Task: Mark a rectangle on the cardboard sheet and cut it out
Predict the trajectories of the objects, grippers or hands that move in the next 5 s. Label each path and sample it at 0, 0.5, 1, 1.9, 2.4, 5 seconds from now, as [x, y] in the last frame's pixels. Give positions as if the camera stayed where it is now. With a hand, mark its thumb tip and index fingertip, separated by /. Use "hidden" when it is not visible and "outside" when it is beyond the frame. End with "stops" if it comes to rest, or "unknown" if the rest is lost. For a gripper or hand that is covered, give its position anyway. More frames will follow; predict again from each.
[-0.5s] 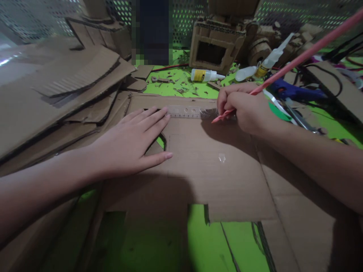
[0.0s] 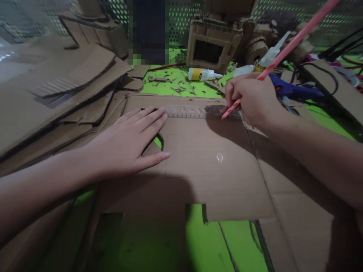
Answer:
pink pencil: [275, 62] [268, 64] [282, 65] [275, 121] [290, 174] hidden
clear plastic ruler: [196, 112] [196, 112] [196, 112] [194, 116] [198, 131] hidden
left hand: [168, 151]/[165, 116] [169, 152]/[165, 115] [169, 151]/[164, 117] [169, 152]/[169, 120] [168, 155]/[168, 127] [157, 235]/[158, 170]
right hand: [225, 100]/[230, 105] [226, 104]/[229, 110] [219, 101]/[221, 107] [218, 114]/[211, 108] [243, 145]/[228, 140] unknown

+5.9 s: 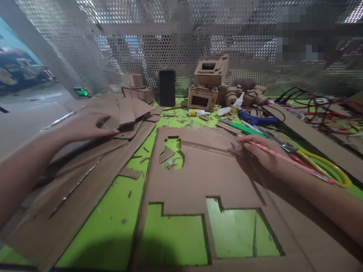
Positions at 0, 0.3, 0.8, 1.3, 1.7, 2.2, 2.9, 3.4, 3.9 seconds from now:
pink pencil: [288, 159] [294, 158] [275, 162] [257, 170] [269, 166] [276, 173] [264, 188] [273, 194] [272, 190]
clear plastic ruler: [213, 139] [216, 137] [211, 135] [208, 153] [210, 149] [211, 162] [207, 170] [210, 180] [209, 177]
stack of cardboard offcuts: [102, 119] [111, 118] [125, 115] stops
right hand: [240, 142]/[238, 144] [245, 140]/[242, 141] [242, 141]/[233, 141] [235, 158]/[228, 154] [243, 147]/[235, 149] [240, 154]/[234, 158] [241, 174]/[230, 173] [247, 182]/[234, 176] [250, 184]/[236, 178]

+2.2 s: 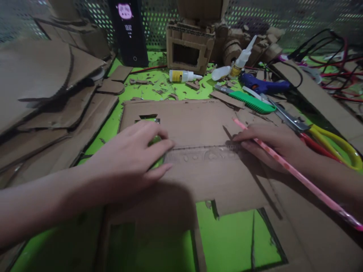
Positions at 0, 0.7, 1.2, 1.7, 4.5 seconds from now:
pink pencil: [295, 172] [276, 194] [288, 201] [287, 197] [291, 201]
clear plastic ruler: [203, 155] [197, 165] [201, 176] [201, 179] [205, 178]
left hand: [170, 160]/[170, 146] [157, 183]/[169, 142] unknown
right hand: [241, 141]/[233, 146] [241, 169]/[229, 170] [248, 178]/[234, 174] [252, 181]/[237, 177] [249, 181]/[238, 179]

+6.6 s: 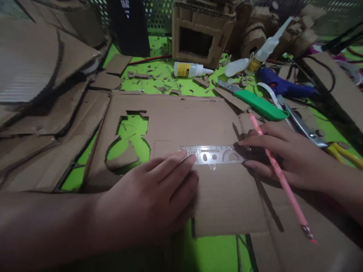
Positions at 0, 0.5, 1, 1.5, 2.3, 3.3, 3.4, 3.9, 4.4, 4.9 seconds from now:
pink pencil: [281, 175] [283, 179] [283, 179] [284, 178] [284, 178] [251, 103] [250, 105] [246, 110] [261, 108] [258, 110]
left hand: [193, 199]/[196, 179] [196, 199]/[197, 179] [195, 196]/[198, 177] [195, 197]/[199, 176] [201, 197]/[201, 169] [206, 213]/[200, 165] [206, 213]/[200, 165] [205, 215]/[201, 165] [205, 205]/[201, 165] [204, 201]/[202, 165]
right hand: [246, 159]/[237, 149] [246, 162]/[237, 152] [246, 161]/[238, 151] [246, 160]/[239, 150] [246, 161]/[239, 150] [190, 137]/[189, 142] [190, 138]/[190, 142] [191, 141]/[192, 145] [198, 138]/[200, 144] [190, 141]/[193, 147]

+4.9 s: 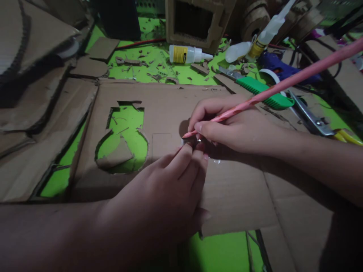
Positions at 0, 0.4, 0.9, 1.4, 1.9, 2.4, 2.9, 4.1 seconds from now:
pink pencil: [275, 90] [282, 89] [285, 81] [308, 88] [325, 110] [336, 115] [344, 116] [353, 223]
clear plastic ruler: [217, 149] [217, 149] [217, 149] [217, 149] [217, 149] [217, 149] [217, 149] [203, 152]
left hand: [210, 198]/[205, 159] [211, 199]/[203, 160] [208, 198]/[206, 158] [215, 205]/[203, 161] [214, 206]/[203, 161] [214, 199]/[203, 160] [208, 210]/[207, 160] [189, 207]/[185, 152]
right hand: [192, 132]/[196, 139] [191, 128]/[199, 131] [199, 130]/[204, 139] [224, 128]/[226, 137] [240, 131]/[244, 139] [254, 132]/[253, 139] [260, 131]/[257, 136] [256, 169]/[235, 153]

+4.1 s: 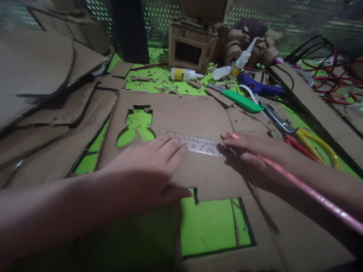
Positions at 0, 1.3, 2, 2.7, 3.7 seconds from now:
pink pencil: [295, 180] [229, 228] [210, 217] [216, 224] [217, 221]
clear plastic ruler: [197, 144] [148, 170] [148, 175] [149, 178] [150, 179]
left hand: [187, 184]/[183, 145] [145, 181]/[157, 150] [144, 184]/[156, 153] [147, 181]/[156, 152] [148, 184]/[157, 152]
right hand: [237, 155]/[221, 143] [194, 236]/[173, 226] [184, 234]/[174, 226] [192, 236]/[174, 227] [190, 234]/[176, 226]

